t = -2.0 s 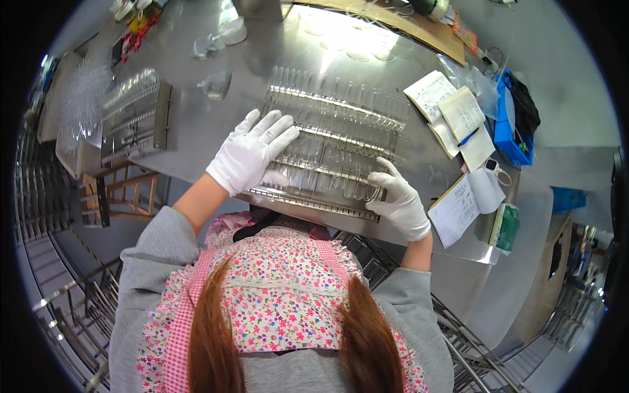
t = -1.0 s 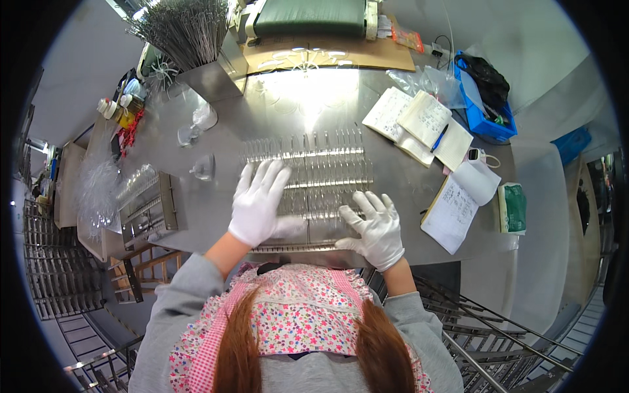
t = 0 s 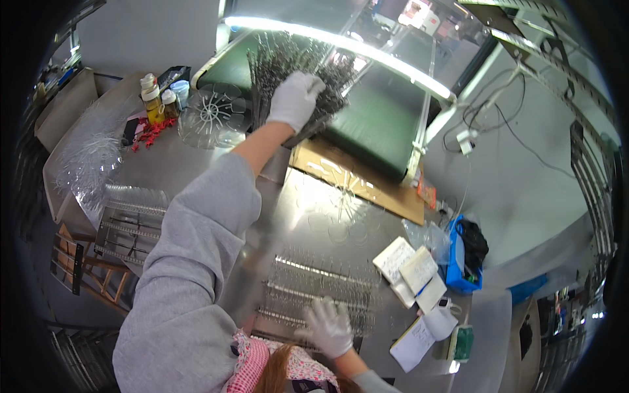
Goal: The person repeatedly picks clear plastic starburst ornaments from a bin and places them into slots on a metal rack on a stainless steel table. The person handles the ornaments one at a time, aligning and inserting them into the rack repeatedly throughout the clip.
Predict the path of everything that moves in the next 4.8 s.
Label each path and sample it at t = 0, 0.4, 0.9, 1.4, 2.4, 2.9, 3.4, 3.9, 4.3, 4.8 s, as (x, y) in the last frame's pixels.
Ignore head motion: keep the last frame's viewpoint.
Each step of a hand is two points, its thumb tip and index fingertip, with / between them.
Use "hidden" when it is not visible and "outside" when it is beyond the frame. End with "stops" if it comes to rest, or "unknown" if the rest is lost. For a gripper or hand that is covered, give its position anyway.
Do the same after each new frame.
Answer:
thin metal rod: hidden hidden (236, 296) (237, 284) (237, 287) (277, 305) (314, 305) (315, 314) (315, 314) hidden
left hand: (322, 86)/(319, 84) (107, 143)/(134, 157) (209, 283)/(211, 283) (237, 277)/(237, 278) (254, 287)/(254, 288) (247, 289)/(250, 292) (259, 303)/(251, 289) (260, 312)/(257, 288) (256, 314)/(256, 292) (135, 262)/(140, 256)
right hand: (297, 332)/(308, 306) (347, 319)/(358, 293) (277, 302)/(273, 277) (281, 304)/(275, 283) (277, 306)/(268, 287) (310, 315)/(298, 297) (323, 310)/(317, 296) (356, 337)/(361, 333) (277, 335)/(282, 327) (224, 245)/(240, 234)

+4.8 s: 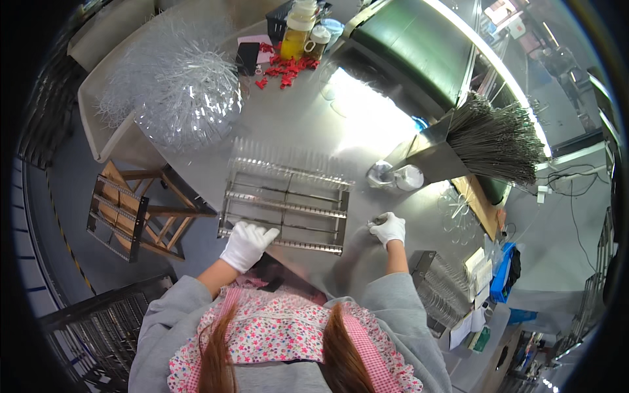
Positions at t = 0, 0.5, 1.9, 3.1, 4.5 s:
stack of clear plastic lenses: (376, 227) (288, 225) (246, 196) (290, 199) hidden
left hand: (263, 240)/(271, 232) (301, 249)/(309, 229) (236, 208)/(233, 170) (236, 215)/(225, 164) (279, 234)/(302, 192)
right hand: (369, 227)/(382, 217) (278, 237)/(268, 201) (246, 209)/(238, 199) (286, 212)/(283, 203) (395, 92)/(379, 90)

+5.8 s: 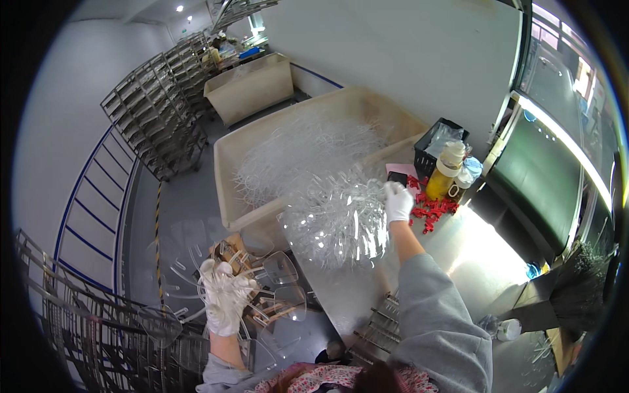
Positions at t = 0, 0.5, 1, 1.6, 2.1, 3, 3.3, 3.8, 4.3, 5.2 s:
bunch of clear plastic starbursts: (236, 285) (319, 268) (415, 335) outside outside (446, 361) outside outside outside (443, 367)
small stack of clear plastic lenses: hidden hidden hidden hidden outside (505, 386) (512, 379) (495, 369) (487, 372) outside
left hand: (213, 307)/(211, 258) (330, 283)/(329, 233) (422, 338)/(448, 296) (491, 392)/(513, 358) outside/(487, 356) (416, 386)/(460, 366) outside outside outside outside/(502, 351)
right hand: (386, 184)/(386, 183) (354, 282)/(355, 282) (422, 347)/(430, 348) outside (519, 392)/outside (491, 384)/(512, 365) (497, 373)/(523, 353) (467, 379)/(482, 356) (460, 365)/(493, 339) (447, 363)/(479, 326)

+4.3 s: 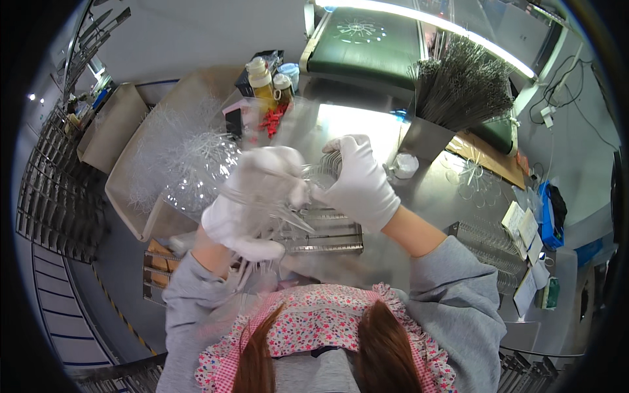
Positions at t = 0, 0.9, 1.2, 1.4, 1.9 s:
bunch of clear plastic starbursts: (270, 204) (259, 177) (271, 201) (280, 242) (303, 188)
small stack of clear plastic lenses: (329, 169) (387, 233) (400, 247) stops
left hand: (286, 263)/(301, 187) (280, 252)/(224, 106) (279, 183)/(284, 131) (333, 215)/(340, 165) (310, 210)/(304, 179)
right hand: (314, 187)/(329, 150) (293, 189)/(312, 151) (297, 172)/(282, 143) (292, 196)/(287, 170) (361, 188)/(350, 164)

